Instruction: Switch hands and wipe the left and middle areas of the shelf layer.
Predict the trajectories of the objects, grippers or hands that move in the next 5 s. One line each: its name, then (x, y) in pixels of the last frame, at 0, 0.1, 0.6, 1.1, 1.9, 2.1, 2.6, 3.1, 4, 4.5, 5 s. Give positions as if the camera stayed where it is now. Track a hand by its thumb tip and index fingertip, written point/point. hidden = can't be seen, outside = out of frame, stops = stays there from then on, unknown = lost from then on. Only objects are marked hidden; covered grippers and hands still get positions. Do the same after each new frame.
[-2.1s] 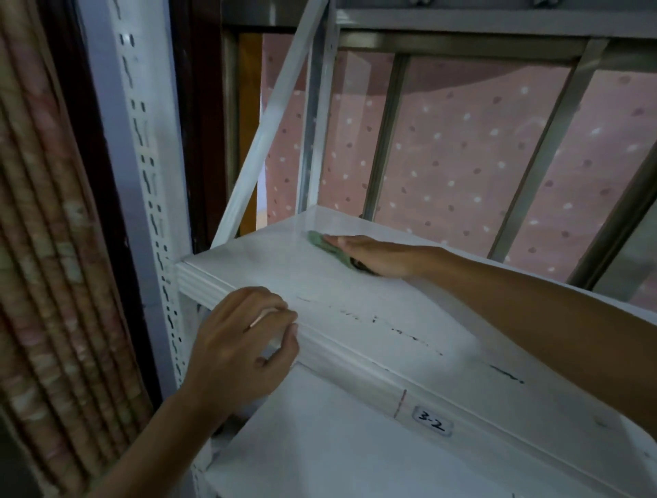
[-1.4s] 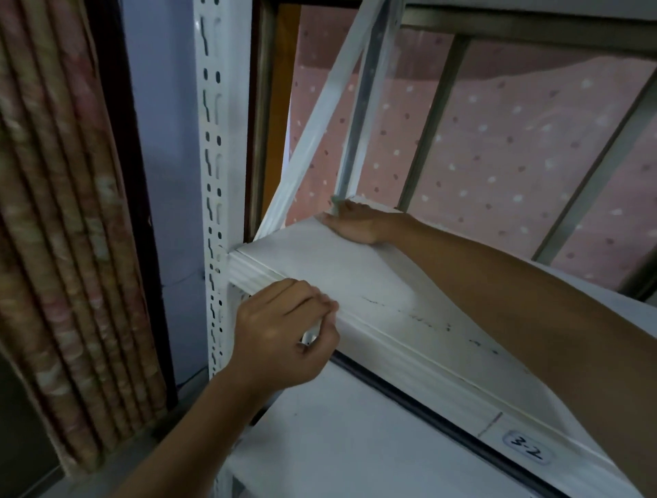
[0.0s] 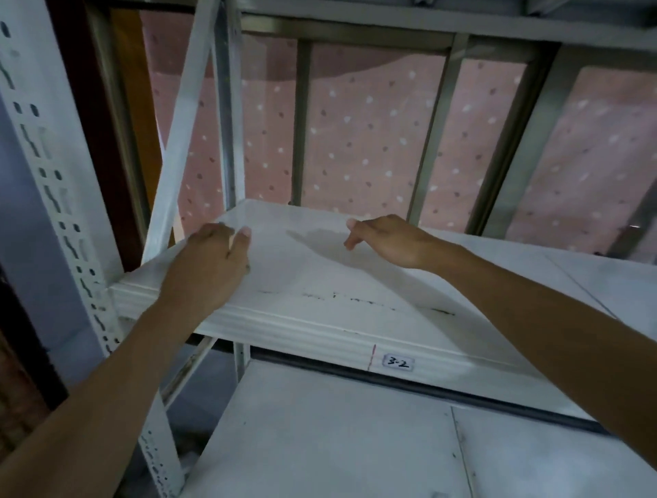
small green cleaning cloth: (240, 265) (242, 270) (323, 288) (360, 295) (471, 314) (511, 320) (555, 356) (592, 390) (615, 407) (619, 444) (582, 385)
left hand: (248, 251)/(231, 258) (233, 260)/(225, 277) (329, 274)/(313, 266) (407, 282)/(380, 273) (535, 312)/(496, 300) (568, 325)/(529, 305) (534, 400)/(577, 339) (522, 402)/(637, 368) (540, 379)/(606, 387) (553, 382)/(623, 383) (467, 323)/(545, 295)
right hand: (348, 219)/(345, 252) (388, 215)/(378, 247) (555, 300)/(531, 284) outside/(621, 312) outside/(625, 330) outside/(626, 332) outside/(621, 329) outside/(613, 326) (646, 378)/(608, 344) (613, 418)/(618, 394) (592, 372)/(594, 365)

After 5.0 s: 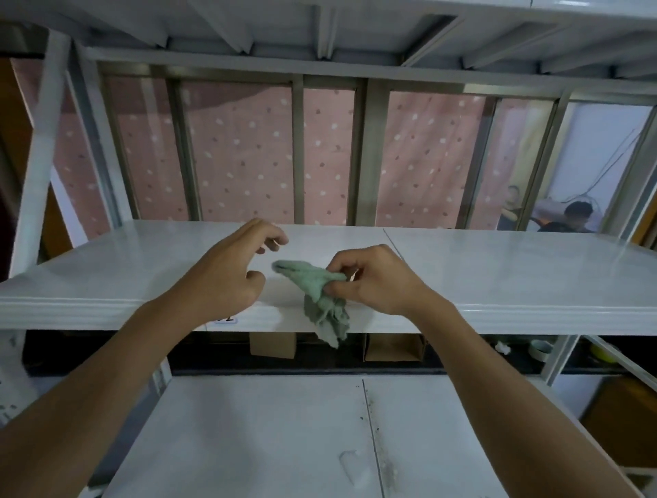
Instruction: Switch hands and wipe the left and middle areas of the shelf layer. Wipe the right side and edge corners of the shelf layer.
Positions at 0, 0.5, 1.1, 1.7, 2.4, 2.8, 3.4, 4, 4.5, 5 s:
small green cleaning cloth: (321, 299) (415, 282) (395, 285) (300, 285) (31, 272) (17, 295) (149, 246) (376, 257) (264, 260) (138, 263)
left hand: (250, 273)/(286, 243) (290, 296)/(282, 305) (276, 303)/(275, 305) (183, 304)/(191, 305) outside outside (99, 287)/(108, 285) (299, 299)/(285, 298) (195, 300)/(188, 299) (70, 299)/(59, 300)
right hand: (326, 289)/(328, 285) (432, 268)/(429, 265) (405, 277)/(408, 286) (306, 272)/(314, 287) (48, 276)/(44, 284) (1, 275)/(9, 279) (156, 235)/(157, 234) (364, 229)/(388, 248) (370, 249)/(377, 243) (183, 240)/(192, 236)

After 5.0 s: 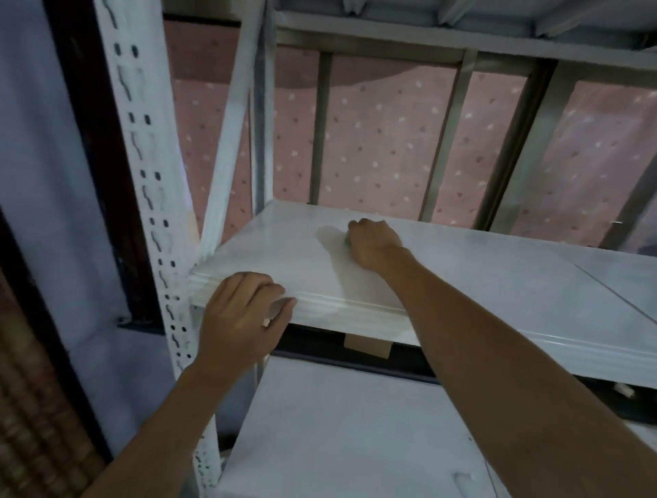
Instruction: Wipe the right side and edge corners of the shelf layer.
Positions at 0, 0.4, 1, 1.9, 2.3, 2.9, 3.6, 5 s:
small green cleaning cloth: (326, 255) (215, 242) (302, 247) (577, 272) (529, 253) (403, 245) (251, 236) (552, 253)
left hand: (288, 291)/(276, 289) (237, 295)/(240, 289) (306, 285)/(307, 287) (517, 327)/(484, 312) (480, 320)/(448, 317) (336, 300)/(312, 292) (295, 285)/(285, 295) (521, 315)/(486, 317)
right hand: (360, 234)/(361, 229) (221, 240)/(226, 234) (300, 215)/(305, 224) (583, 252)/(588, 258) (533, 245)/(537, 245) (394, 227)/(394, 222) (241, 220)/(249, 217) (555, 236)/(556, 243)

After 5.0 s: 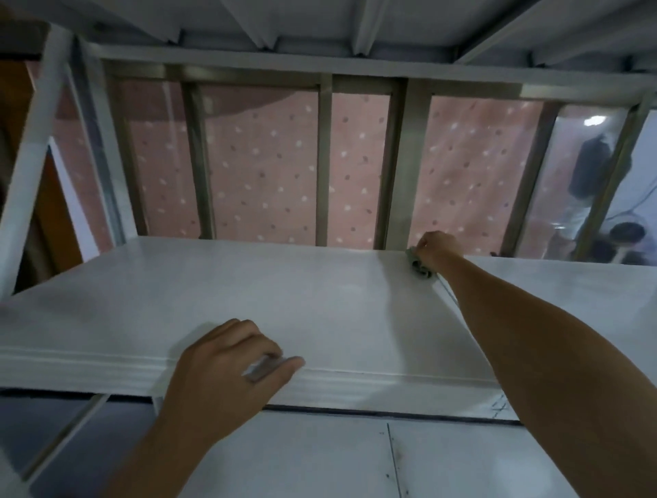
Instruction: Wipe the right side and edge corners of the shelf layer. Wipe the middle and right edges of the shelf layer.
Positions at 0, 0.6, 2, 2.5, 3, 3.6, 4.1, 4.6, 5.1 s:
small green cleaning cloth: (420, 266) (346, 261) (18, 299) outside (142, 371) (408, 364) (561, 337) outside outside
left hand: (297, 351)/(273, 355) (261, 359)/(246, 355) outside outside (62, 366)/(80, 360) (379, 407)/(367, 395) (603, 396)/(608, 411) outside outside
right hand: (419, 247)/(424, 255) (338, 245)/(344, 249) (3, 299)/(11, 297) outside (115, 349)/(124, 351) (426, 370)/(423, 376) (590, 366)/(594, 356) outside outside

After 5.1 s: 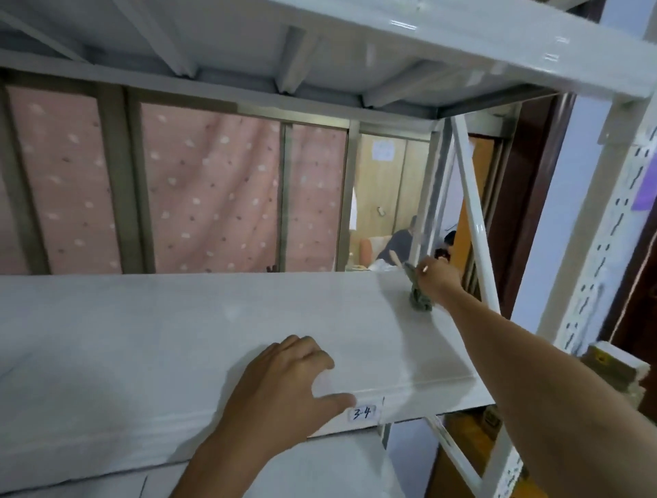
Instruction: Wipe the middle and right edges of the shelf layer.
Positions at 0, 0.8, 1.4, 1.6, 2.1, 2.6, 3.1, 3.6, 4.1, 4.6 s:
small green cleaning cloth: (418, 293) (399, 278) (245, 275) (173, 276) outside (45, 430) (388, 319) (417, 290) (272, 287) (119, 339)
left hand: (356, 399)/(333, 375) (294, 362)/(274, 374) (155, 378)/(128, 416) (104, 404)/(90, 427) outside (13, 454)/outside (304, 393)/(295, 391) (350, 387)/(343, 392) (266, 413)/(272, 412) (182, 431)/(185, 428)
right hand: (416, 267)/(419, 273) (403, 272)/(407, 269) (243, 267)/(257, 259) (171, 273)/(188, 265) (4, 379)/(26, 363) (9, 419)/(22, 412) (380, 303)/(392, 310) (427, 291)/(426, 281) (276, 284)/(280, 274) (131, 339)/(147, 333)

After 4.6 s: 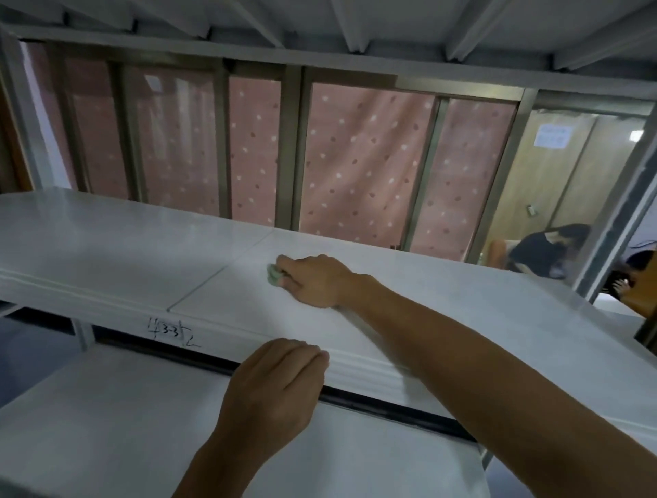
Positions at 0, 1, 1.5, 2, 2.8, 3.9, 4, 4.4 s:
small green cleaning cloth: (275, 274) (481, 308) (475, 297) (470, 290) (377, 355) (485, 318) (455, 316) (413, 347)
left hand: (312, 358)/(315, 356) (406, 379)/(414, 373) (481, 391)/(469, 388) (416, 375)/(416, 371) (394, 381)/(383, 390) (446, 375)/(425, 365) (438, 375)/(418, 368) (418, 376)/(407, 357)
right hand: (283, 277)/(294, 275) (479, 304)/(487, 307) (619, 331)/(616, 314) (476, 283)/(480, 281) (397, 364)/(399, 359) (487, 310)/(496, 312) (460, 307)/(470, 309) (426, 357)/(416, 347)

